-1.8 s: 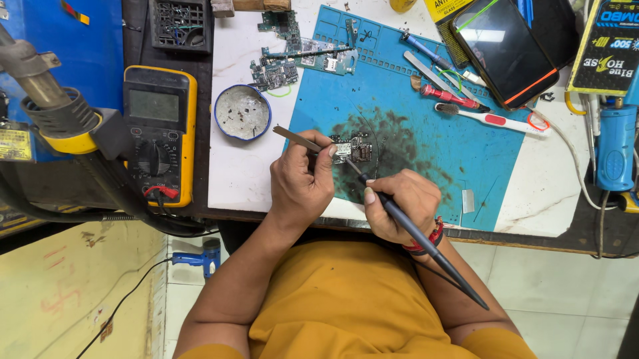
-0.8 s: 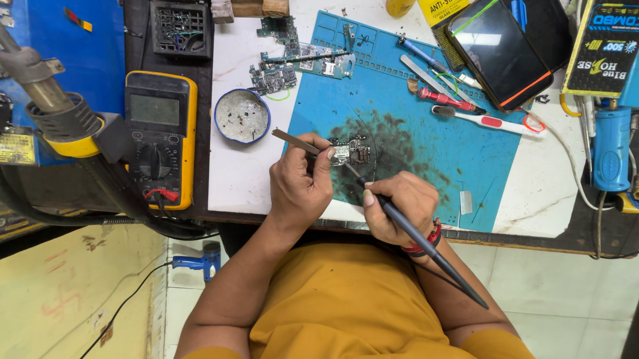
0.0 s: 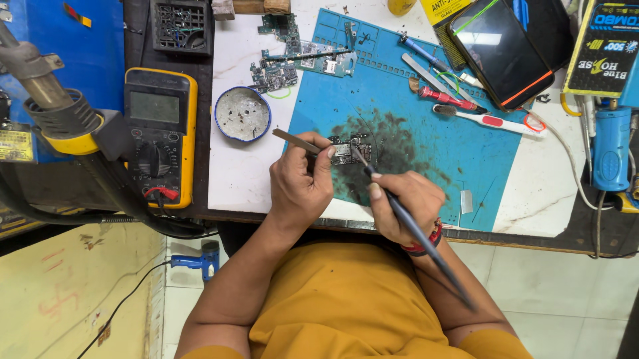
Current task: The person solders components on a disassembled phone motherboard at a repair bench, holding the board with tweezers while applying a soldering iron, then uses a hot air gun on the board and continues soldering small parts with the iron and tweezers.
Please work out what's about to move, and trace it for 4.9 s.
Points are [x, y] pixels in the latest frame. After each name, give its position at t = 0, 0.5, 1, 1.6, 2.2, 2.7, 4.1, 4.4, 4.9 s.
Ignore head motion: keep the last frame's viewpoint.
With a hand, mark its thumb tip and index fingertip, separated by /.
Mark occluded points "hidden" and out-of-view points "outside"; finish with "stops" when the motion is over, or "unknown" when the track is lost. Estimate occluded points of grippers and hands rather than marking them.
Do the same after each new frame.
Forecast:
dark blue-grey soldering iron: [409, 221] [379, 199] [404, 215] [401, 218] stops
right hand: [374, 181]/[376, 176] [356, 179]/[371, 152] [371, 184]/[379, 181] [369, 186]/[377, 183] stops

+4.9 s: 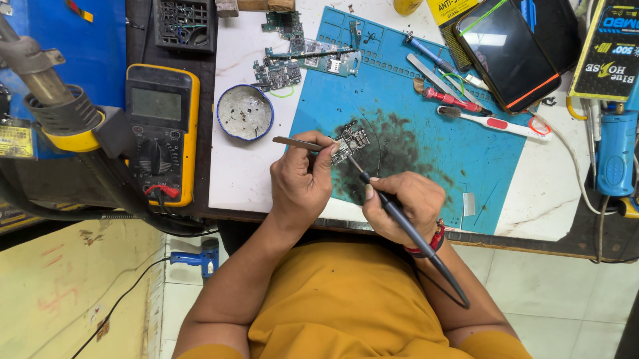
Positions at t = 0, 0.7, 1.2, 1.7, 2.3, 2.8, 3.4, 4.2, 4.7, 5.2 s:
dark blue-grey soldering iron: [401, 220] [402, 204] [399, 221] [399, 220] [384, 198] [411, 206] [418, 212] [418, 214] [421, 214] [370, 187]
flat metal tweezers: [307, 146] [303, 145] [306, 146] [307, 145] [301, 143] [304, 146] [319, 149] [319, 149] [314, 148] [271, 173]
left hand: [333, 144]/[328, 141] [332, 143]/[326, 138] [333, 144]/[327, 141] [334, 144]/[327, 141] [330, 142]/[323, 137] [335, 146]/[329, 141] [342, 150]/[336, 145] [342, 150]/[336, 146] [339, 148]/[334, 143] [305, 168]/[295, 159]
right hand: [372, 187]/[378, 184] [375, 176]/[389, 167] [367, 186]/[374, 182] [368, 184]/[374, 182] [368, 170]/[365, 157] [381, 171]/[395, 158] [381, 178]/[384, 177] [380, 179]/[383, 180] [384, 179]/[387, 174] [351, 178]/[359, 142]

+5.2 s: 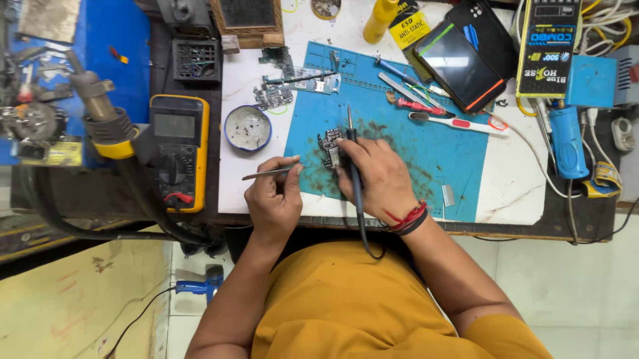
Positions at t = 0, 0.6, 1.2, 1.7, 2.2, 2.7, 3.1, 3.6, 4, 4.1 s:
dark blue-grey soldering iron: [355, 177] [451, 126] [435, 140] stops
flat metal tweezers: [272, 173] [315, 99] [320, 93] stops
left hand: [299, 167]/[291, 159] [331, 111]/[328, 105] [334, 113]/[331, 110] stops
right hand: [339, 173]/[342, 140] [398, 122]/[398, 128] [373, 137]/[376, 137] stops

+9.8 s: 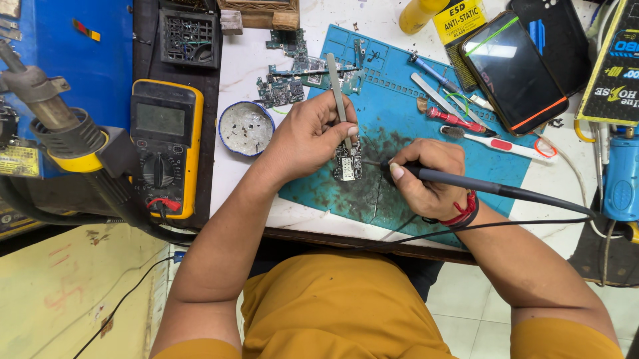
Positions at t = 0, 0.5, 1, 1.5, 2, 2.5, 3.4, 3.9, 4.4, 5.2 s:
dark blue-grey soldering iron: [473, 184] [470, 187] [470, 187] [469, 188] [469, 189] [469, 189] [469, 190] [390, 183] [390, 180] [436, 214]
flat metal tweezers: [339, 102] [340, 102] [339, 101] [340, 101] [340, 101] [340, 101] [339, 101] [289, 92] [289, 68] [350, 92]
small black phone motherboard with silver shield: [346, 159] [346, 159] [346, 159] [346, 159] [346, 159] [346, 159] [346, 159] [349, 161] [358, 148] [354, 147]
left hand: [352, 127]/[352, 122] [352, 127]/[352, 122] [353, 127]/[353, 122] [353, 127]/[352, 122] [353, 127]/[352, 122] [353, 128]/[352, 123] [353, 127]/[352, 122] [320, 97]/[313, 91] [320, 70]/[313, 61] [354, 123]/[355, 116]
right hand: [395, 166]/[399, 166] [394, 168]/[398, 168] [392, 168]/[397, 168] [393, 170]/[397, 169] [392, 170]/[395, 168] [392, 171]/[395, 169] [398, 164]/[402, 162] [369, 183]/[366, 140] [361, 174]/[385, 134] [382, 179]/[383, 176]

